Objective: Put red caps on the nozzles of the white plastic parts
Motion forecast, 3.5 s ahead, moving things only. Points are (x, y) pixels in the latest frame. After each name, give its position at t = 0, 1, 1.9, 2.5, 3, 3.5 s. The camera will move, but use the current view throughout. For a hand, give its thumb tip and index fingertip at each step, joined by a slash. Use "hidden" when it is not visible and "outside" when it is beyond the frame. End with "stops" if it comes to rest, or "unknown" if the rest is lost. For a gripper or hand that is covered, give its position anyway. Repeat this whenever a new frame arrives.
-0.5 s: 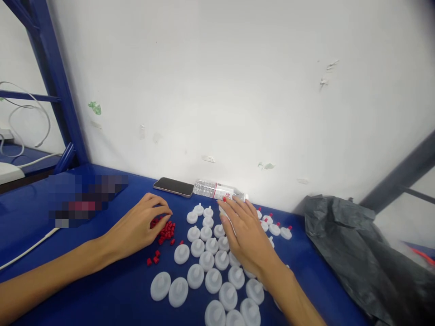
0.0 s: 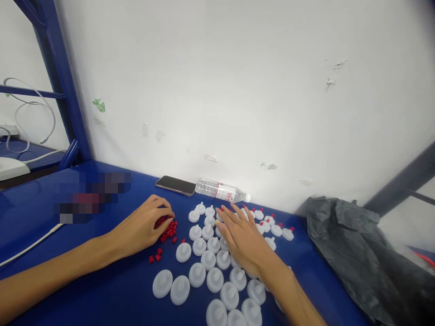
white plastic nozzle part: (210, 212) (210, 212) (195, 221) (193, 226) (193, 225) (189, 227)
left hand: (174, 221)/(177, 221) (174, 218)/(175, 217) (182, 230)/(189, 223) (181, 230)/(189, 225) (182, 230)/(189, 223) (175, 228)/(182, 239)
right hand: (222, 225)/(217, 210) (219, 225)/(213, 211) (206, 234)/(189, 227) (199, 237)/(187, 233) (202, 234)/(189, 231) (201, 236)/(184, 239)

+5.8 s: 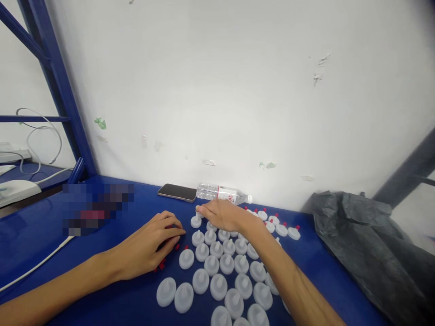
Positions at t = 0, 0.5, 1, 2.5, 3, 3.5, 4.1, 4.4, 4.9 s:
white plastic nozzle part: (202, 212) (203, 204) (204, 204) (190, 215) (183, 213) (183, 211) (183, 229) (186, 233) (183, 229)
small red cap: hidden hidden hidden (177, 217) (172, 216) (173, 220) (176, 241) (178, 245) (174, 242)
left hand: (179, 240)/(187, 242) (180, 241)/(189, 243) (183, 246)/(194, 249) (177, 221)/(179, 216) (176, 224)/(177, 215) (171, 225)/(177, 218) (173, 236)/(187, 221) (176, 239)/(191, 225) (176, 239)/(187, 222)
right hand: (197, 208)/(204, 222) (200, 200)/(209, 216) (199, 197)/(210, 214) (197, 220)/(184, 207) (187, 221)/(179, 211) (182, 216)/(179, 201) (179, 234)/(175, 200) (182, 237)/(176, 206) (178, 230)/(170, 207)

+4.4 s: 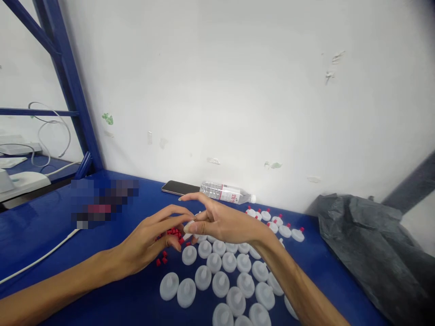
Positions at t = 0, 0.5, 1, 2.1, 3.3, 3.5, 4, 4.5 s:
white plastic nozzle part: (189, 228) (187, 224) (206, 197) (203, 210) stops
small red cap: (181, 240) (178, 237) (196, 196) (203, 203) hidden hidden hidden hidden
white plastic nozzle part: (197, 219) (197, 219) (197, 219) (197, 219) (188, 212) (189, 207) (189, 208) (183, 214)
left hand: (179, 234)/(195, 221) (179, 234)/(191, 218) (176, 217)/(180, 216) (181, 230)/(182, 231) (176, 211)/(181, 209) (174, 210)/(179, 206) (175, 211)/(179, 209) (174, 216)/(170, 233)
right hand: (186, 232)/(180, 202) (183, 225)/(174, 202) (202, 199)/(200, 194) (206, 204)/(203, 198) (191, 219)/(181, 204) (193, 215)/(183, 201) (193, 215)/(179, 203) (183, 221)/(175, 207)

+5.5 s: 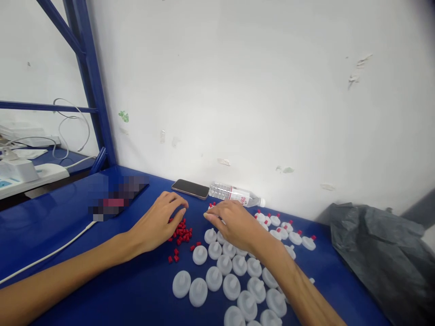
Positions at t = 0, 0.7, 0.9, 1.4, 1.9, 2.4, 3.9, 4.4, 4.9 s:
white plastic nozzle part: (225, 225) (225, 225) (225, 225) (225, 225) (232, 209) (227, 210) (207, 213) (200, 218) (233, 201)
small red cap: hidden hidden hidden hidden (184, 211) (185, 208) (195, 216) (190, 220) (226, 197)
left hand: (186, 209)/(190, 210) (179, 207)/(191, 194) (180, 209)/(181, 214) (183, 216)/(180, 219) (183, 212)/(187, 209) (185, 209)/(185, 211) (195, 220)/(197, 219) (190, 216)/(188, 229) (183, 211)/(184, 214)
right hand: (209, 215)/(209, 221) (231, 196)/(229, 201) (233, 197)/(231, 201) (227, 220)/(228, 222) (229, 207)/(228, 208) (217, 214)/(219, 202) (202, 225)/(198, 208) (193, 229)/(192, 217) (226, 200)/(225, 201)

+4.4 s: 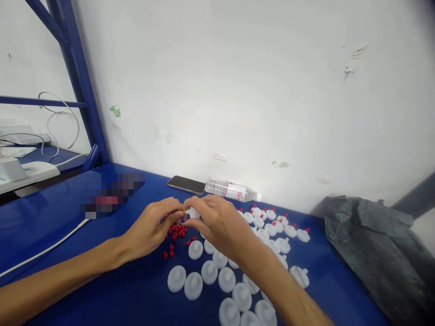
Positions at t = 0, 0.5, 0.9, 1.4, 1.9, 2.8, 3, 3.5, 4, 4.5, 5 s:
white plastic nozzle part: (193, 214) (228, 196) (223, 212) (221, 218) stops
small red cap: (184, 216) (221, 192) (219, 208) (220, 209) (222, 212) stops
white plastic nozzle part: hidden hidden hidden hidden (266, 234) (266, 234) (272, 226) (244, 224) (227, 246) (217, 249) (215, 253)
small red cap: hidden hidden hidden hidden hidden hidden hidden (188, 210) (204, 238) (206, 245) (200, 241)
left hand: (184, 212)/(183, 225) (178, 207)/(179, 210) (177, 216)/(174, 217) (177, 216)/(174, 218) (178, 216)/(176, 217) (182, 217)/(177, 219) (182, 217)/(176, 219) (190, 212)/(190, 211) (201, 241)/(206, 240) (204, 250)/(209, 245) (197, 245)/(200, 252)
right hand: (187, 225)/(186, 213) (221, 195)/(220, 196) (217, 208)/(222, 208) (219, 211)/(220, 210) (261, 187)/(258, 194) (265, 230)/(267, 234) (271, 216)/(273, 222) (241, 228)/(240, 218) (209, 256)/(222, 247) (207, 259)/(217, 259) (206, 264)/(209, 252)

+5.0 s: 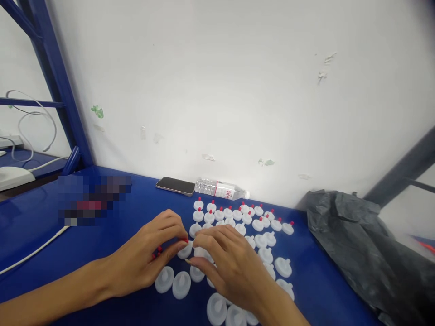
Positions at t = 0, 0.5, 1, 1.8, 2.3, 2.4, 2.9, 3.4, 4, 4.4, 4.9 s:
white plastic nozzle part: (200, 251) (198, 249) (197, 250) (259, 211) (255, 226) stops
small red cap: (186, 241) (187, 241) (216, 224) (248, 206) (259, 221) (259, 223) hidden hidden (257, 223) stops
white plastic nozzle part: (240, 229) (240, 229) (240, 229) (240, 229) (240, 229) (240, 229) (240, 228) (224, 225) (206, 245) (202, 243) (197, 248)
small red cap: hidden hidden hidden hidden hidden hidden hidden (185, 220) (193, 242) (189, 243) (186, 251)
right hand: (191, 262)/(194, 250) (193, 260)/(190, 248) (198, 256)/(184, 248) (250, 210)/(249, 207) (252, 220)/(253, 222) (252, 222)/(253, 224) (246, 223)/(244, 224) (223, 230)/(220, 222) (193, 259)/(204, 246) (200, 252)/(199, 250) (200, 256)/(195, 261)

